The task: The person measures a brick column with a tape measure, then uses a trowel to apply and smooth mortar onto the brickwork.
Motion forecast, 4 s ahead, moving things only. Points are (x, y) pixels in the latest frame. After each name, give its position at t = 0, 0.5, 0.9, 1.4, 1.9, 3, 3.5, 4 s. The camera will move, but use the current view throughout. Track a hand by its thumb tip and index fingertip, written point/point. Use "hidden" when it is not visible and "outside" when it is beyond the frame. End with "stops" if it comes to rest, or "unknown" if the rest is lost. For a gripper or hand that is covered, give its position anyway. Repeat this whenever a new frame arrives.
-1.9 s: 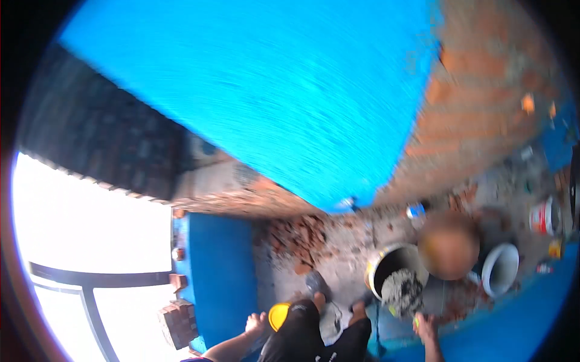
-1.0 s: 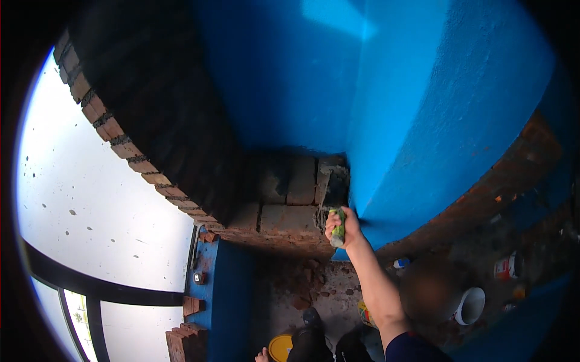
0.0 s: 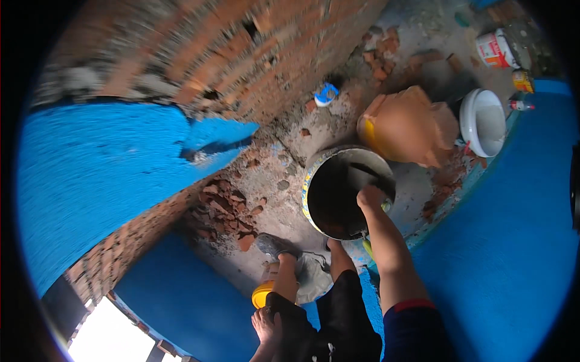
trowel with yellow-green handle: (363, 184) (351, 181) (340, 180) (344, 182) (365, 199) hidden hidden (45, 217)
left hand: (277, 316)/(265, 308) (277, 309)/(263, 300) (280, 305)/(264, 297) (287, 304)/(268, 295) (282, 310)/(264, 303) (194, 346)/(192, 347) (215, 348)/(218, 348) (221, 351)/(225, 349)
right hand: (363, 193)/(366, 196) (349, 185)/(357, 188) (339, 183)/(347, 185) (345, 190)/(350, 197) (376, 212)/(382, 221) unknown

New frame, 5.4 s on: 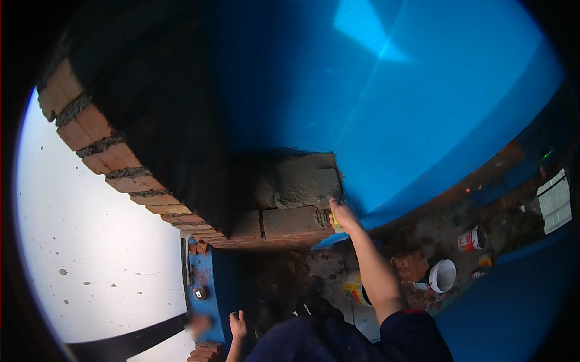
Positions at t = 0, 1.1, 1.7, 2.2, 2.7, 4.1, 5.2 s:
trowel with yellow-green handle: (331, 194) (334, 211) (322, 241) (340, 217) (287, 229) (283, 195) (257, 193)
left hand: (240, 312)/(235, 313) (230, 305)/(231, 310) (227, 319)/(222, 323) (238, 324)/(231, 326) (234, 321)/(227, 310) (222, 309)/(225, 313) (225, 324)/(233, 327)
right hand: (327, 200)/(326, 211) (330, 215)/(331, 228) (337, 246)/(339, 255) (344, 217)/(338, 230) (296, 231)/(295, 245) (286, 206)/(296, 201) (252, 196)/(258, 209)

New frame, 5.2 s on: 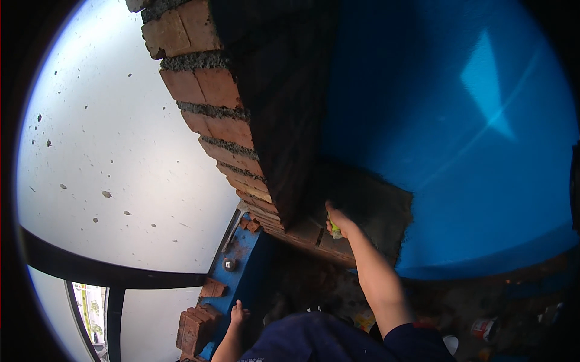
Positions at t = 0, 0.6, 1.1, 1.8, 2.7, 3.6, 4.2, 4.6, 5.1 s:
trowel with yellow-green handle: (333, 203) (321, 206) (320, 197) (317, 224) (338, 240) (351, 204) (313, 200) (309, 198) (315, 198)
left hand: (237, 299)/(242, 305) (233, 300)/(238, 306) (227, 302)/(232, 308) (227, 295)/(232, 302) (232, 290)/(236, 299) (228, 305)/(233, 311) (219, 312)/(224, 318) (221, 300)/(227, 305) (221, 301)/(226, 307)
right hand: (327, 203)/(327, 217) (314, 210)/(313, 216) (320, 202)/(315, 207) (312, 222)/(311, 232) (334, 248)/(332, 255) (348, 211)/(345, 214) (304, 203)/(301, 203) (301, 203)/(303, 199) (310, 202)/(306, 200)

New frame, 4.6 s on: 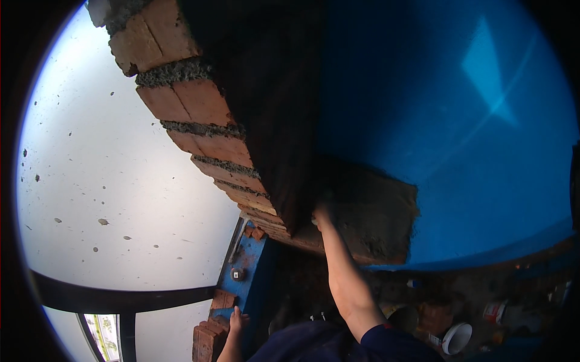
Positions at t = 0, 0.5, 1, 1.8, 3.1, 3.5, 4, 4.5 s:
trowel with yellow-green handle: (324, 197) (331, 197) (347, 198) (416, 216) (366, 224) (414, 234) (372, 226) (410, 242)
left hand: (237, 304)/(242, 308) (236, 305)/(242, 311) (239, 300)/(244, 305) (246, 301)/(250, 307) (250, 296)/(250, 298) (246, 301)/(250, 308) (246, 301)/(250, 308) (252, 284)/(256, 292)
right hand: (317, 202)/(318, 198) (326, 201)/(322, 200) (341, 200)/(336, 206) (416, 220)/(409, 225) (355, 228)/(357, 232) (417, 238)/(408, 248) (372, 227)/(365, 241) (410, 247)/(405, 261)

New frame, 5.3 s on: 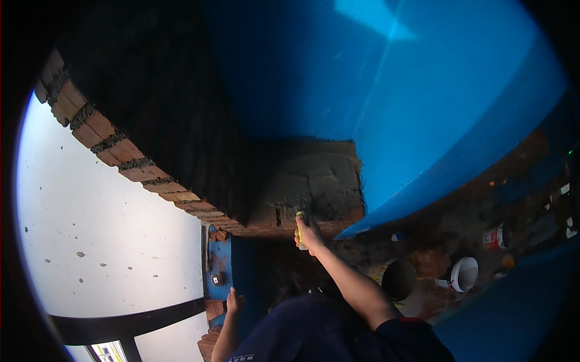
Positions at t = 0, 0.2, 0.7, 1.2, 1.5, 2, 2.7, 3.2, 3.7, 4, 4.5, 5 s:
trowel with yellow-green handle: (299, 207) (312, 197) (350, 197) (343, 182) (357, 165) (344, 167) (293, 175) (261, 183) (267, 210) (305, 180) (350, 184) (296, 212)
left hand: (240, 296)/(233, 292) (240, 299)/(232, 291) (242, 304)/(233, 292) (239, 303)/(246, 314) (235, 300)/(242, 303) (230, 310)/(239, 317) (230, 315)/(238, 319) (230, 317)/(239, 320) (227, 310)/(236, 315) (229, 299)/(237, 305) (243, 311)/(241, 317) (248, 299)/(240, 287)
right hand: (297, 214)/(295, 225) (311, 208)/(316, 212) (352, 203)/(350, 216) (344, 193)/(344, 197) (354, 176)/(357, 181) (343, 177)/(349, 177) (289, 182)/(292, 188) (253, 197)/(255, 199) (264, 223)/(274, 221) (299, 189)/(305, 193) (345, 192)/(348, 203) (298, 225)/(304, 229)

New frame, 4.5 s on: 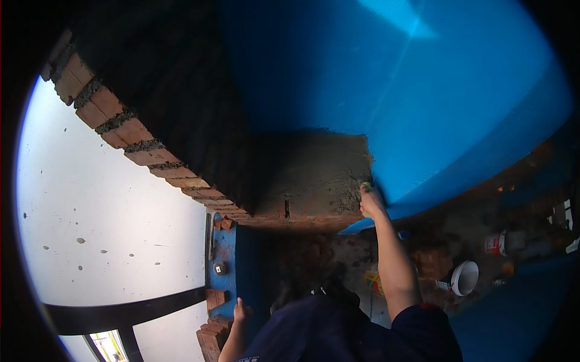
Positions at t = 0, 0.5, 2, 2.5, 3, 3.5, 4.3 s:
trowel with yellow-green handle: (363, 180) (309, 205) (361, 233) (348, 231) (350, 229) (335, 225) (401, 295)
left hand: (246, 300)/(244, 306) (252, 289)/(245, 277) (253, 295)/(247, 291) (251, 284)/(242, 274) (253, 292)/(251, 295) (252, 291)/(248, 291) (260, 285)/(259, 296)
right hand: (359, 188)/(360, 199) (310, 218)/(315, 222) (368, 249)/(369, 256) (359, 244)/(359, 243) (358, 241)/(358, 245) (353, 233)/(346, 245) (395, 308)/(396, 314)

